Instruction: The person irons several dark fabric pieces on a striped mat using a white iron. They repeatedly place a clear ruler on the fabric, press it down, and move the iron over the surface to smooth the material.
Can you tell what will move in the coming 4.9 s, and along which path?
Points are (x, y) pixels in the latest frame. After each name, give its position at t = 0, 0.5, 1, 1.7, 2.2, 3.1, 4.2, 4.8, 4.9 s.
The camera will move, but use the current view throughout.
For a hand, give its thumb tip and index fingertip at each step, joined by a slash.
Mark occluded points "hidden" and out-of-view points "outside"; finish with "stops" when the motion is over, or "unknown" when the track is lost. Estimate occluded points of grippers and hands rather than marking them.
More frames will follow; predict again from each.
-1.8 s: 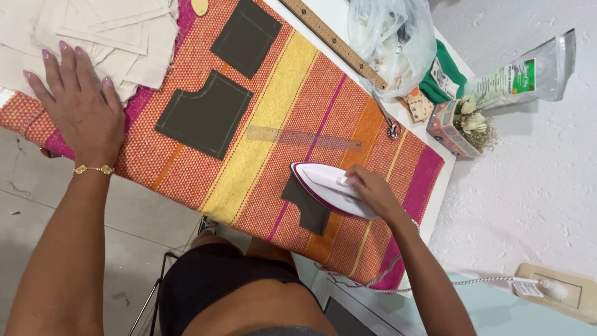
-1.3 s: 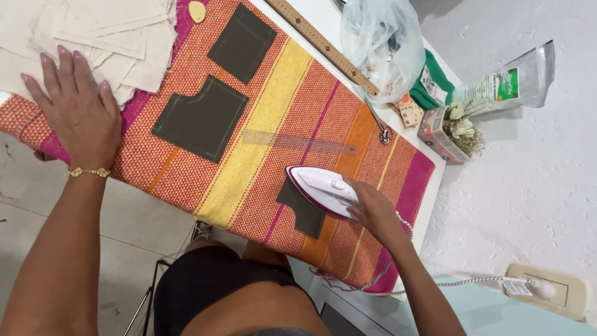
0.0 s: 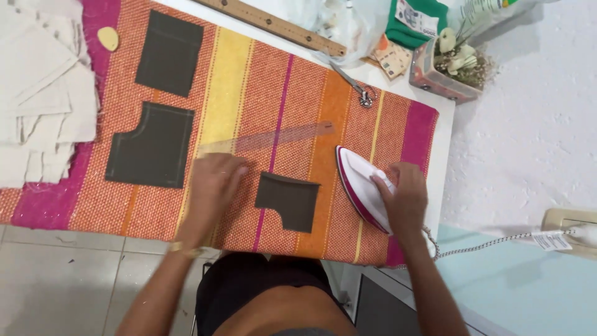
white and magenta iron: (368, 189) (377, 191) (377, 191) (377, 191) (373, 190) (315, 203) (305, 206) stops
small dark notched fabric piece: (288, 199) (289, 201) (301, 172) (292, 184) (286, 180) stops
left hand: (241, 170)/(241, 162) (273, 181)/(271, 170) (272, 173)/(278, 171) (296, 230)/(307, 213) (296, 230)/(306, 213) (248, 224)/(253, 204) (214, 207)/(220, 191) stops
right hand: (367, 179)/(385, 177) (319, 188)/(320, 182) (333, 180)/(333, 178) (329, 217)/(319, 208) (371, 185)/(384, 193) (317, 220)/(329, 206) (308, 221)/(320, 208) stops

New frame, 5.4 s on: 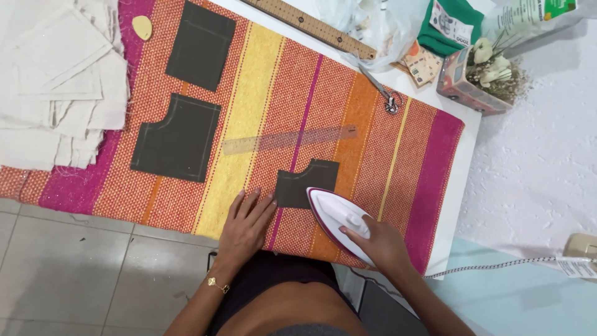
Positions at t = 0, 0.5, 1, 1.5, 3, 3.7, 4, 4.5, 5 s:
white and magenta iron: (343, 224) (355, 211) (354, 210) (335, 212) (421, 199) (417, 203) (432, 185) (443, 183) (443, 184)
small dark notched fabric piece: (304, 185) (304, 185) (304, 185) (304, 185) (317, 180) (302, 188) (302, 191) (281, 207) (279, 204)
left hand: (263, 217)/(278, 202) (264, 217)/(278, 203) (264, 216)/(277, 203) (262, 213)/(272, 196) (325, 193)/(336, 184) (274, 176)/(270, 162) (279, 180)/(276, 174) (251, 225)/(251, 225) (249, 219)/(240, 219)
right hand: (341, 230)/(358, 225) (348, 204)/(365, 214) (347, 204)/(364, 216) (337, 227)/(349, 215) (402, 176)/(413, 164) (418, 199)/(436, 194) (438, 193)/(453, 197) (424, 191)/(465, 186) (408, 222)/(427, 231)

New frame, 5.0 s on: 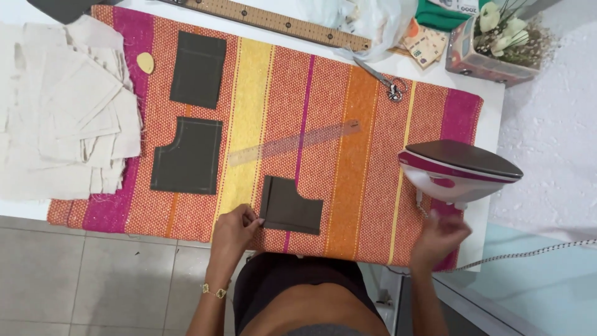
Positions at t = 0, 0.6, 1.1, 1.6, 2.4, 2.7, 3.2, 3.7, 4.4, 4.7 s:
white and magenta iron: (457, 172) (457, 172) (457, 172) (457, 172) (457, 172) (457, 172) (457, 172) (457, 172) (460, 169) (435, 146)
clear plastic ruler: (295, 142) (297, 138) (300, 188) (299, 187) (300, 189) (298, 187) (300, 190) stops
left hand: (263, 223)/(255, 224) (264, 220)/(259, 217) (287, 218)/(283, 190) (283, 217)/(284, 191) (279, 212)/(284, 191) (280, 213)/(284, 190) (282, 218)/(284, 192) (283, 219)/(285, 192) (280, 220)/(279, 193) (280, 222)/(279, 194)
right hand: (427, 212)/(449, 220) (306, 145)/(299, 131) (309, 201)/(298, 180) (284, 184)/(286, 169) (286, 195)/(279, 189) (290, 196)/(283, 189) (295, 203)/(290, 190) (296, 202)/(291, 189) (431, 186)/(446, 179) (442, 164)/(448, 159)

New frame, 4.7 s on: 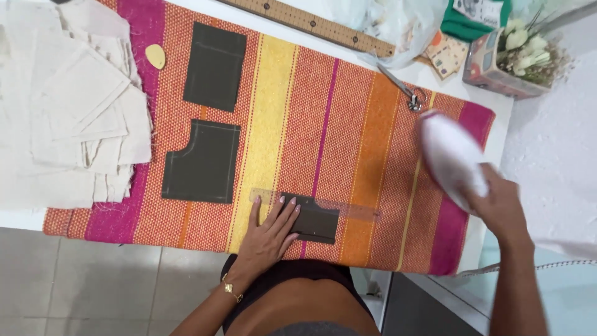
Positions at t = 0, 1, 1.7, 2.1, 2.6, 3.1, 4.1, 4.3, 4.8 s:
white and magenta iron: (455, 163) (337, 175) (329, 175) stops
right hand: (463, 183)/(467, 177) (350, 192)/(338, 170) (337, 194)/(337, 171) (332, 195)/(337, 176) (333, 195)/(335, 174) (335, 193)/(341, 176) stops

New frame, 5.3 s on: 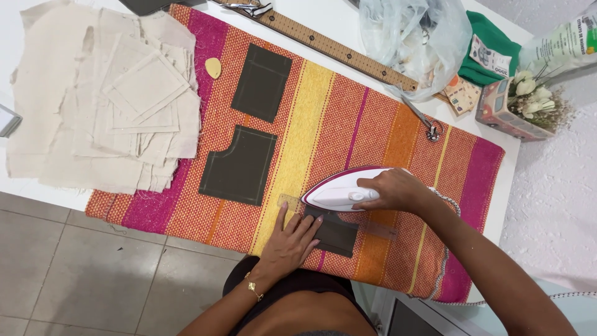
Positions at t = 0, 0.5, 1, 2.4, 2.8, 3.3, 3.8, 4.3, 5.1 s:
white and magenta iron: (353, 189) (353, 189) (353, 189) (353, 190) (350, 189) (356, 164) (359, 180) (352, 171) (353, 169)
right hand: (359, 209)/(362, 191) (359, 208)/(362, 192) (358, 208)/(362, 192) (359, 209)/(357, 190) (354, 207)/(355, 190) (354, 186)/(360, 169) (364, 200)/(355, 179) (357, 199)/(354, 179) (356, 191)/(357, 174)

